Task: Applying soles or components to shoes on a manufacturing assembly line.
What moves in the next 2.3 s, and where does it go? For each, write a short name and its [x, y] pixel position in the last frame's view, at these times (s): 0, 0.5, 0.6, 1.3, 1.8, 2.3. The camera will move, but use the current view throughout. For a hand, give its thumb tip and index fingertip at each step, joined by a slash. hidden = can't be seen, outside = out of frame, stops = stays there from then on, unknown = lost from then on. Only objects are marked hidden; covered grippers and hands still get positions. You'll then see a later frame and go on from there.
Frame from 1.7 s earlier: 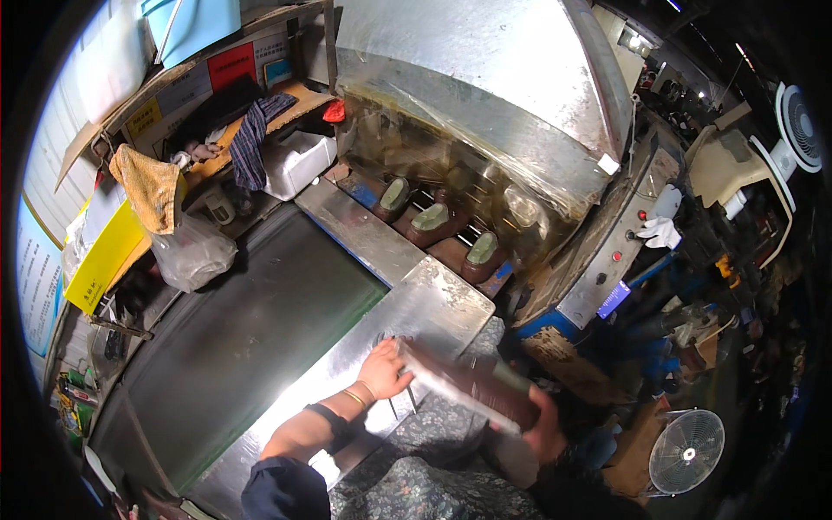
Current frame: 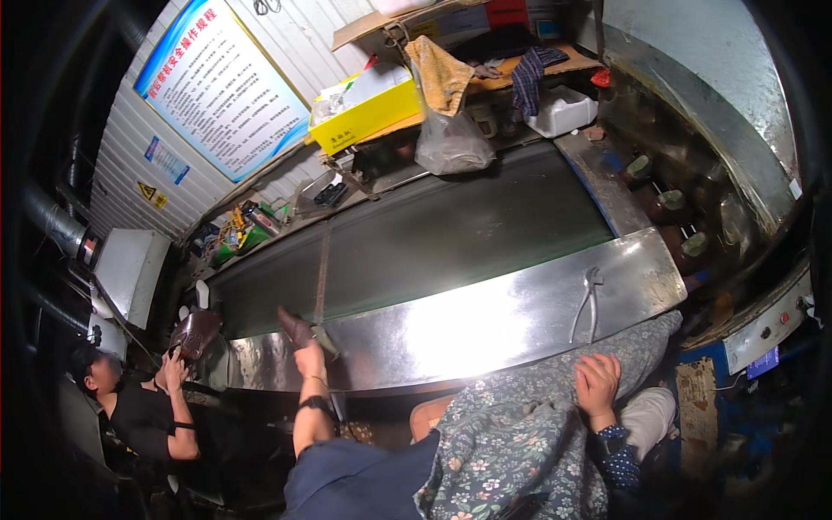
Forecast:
brown shoe with white insole on a last: [303, 333] [337, 339] [357, 335] [619, 409] [615, 385] [598, 399]
left hand: [304, 326]/[292, 323] [347, 350]/[331, 351] [366, 343]/[363, 345] [664, 343]/[660, 362] [645, 358]/[655, 330] [621, 367]/[629, 343]
right hand: [577, 373]/[577, 368] [578, 373]/[578, 367] [579, 369]/[580, 363] [649, 385]/[663, 368] [625, 395]/[623, 388] [622, 385]/[614, 386]

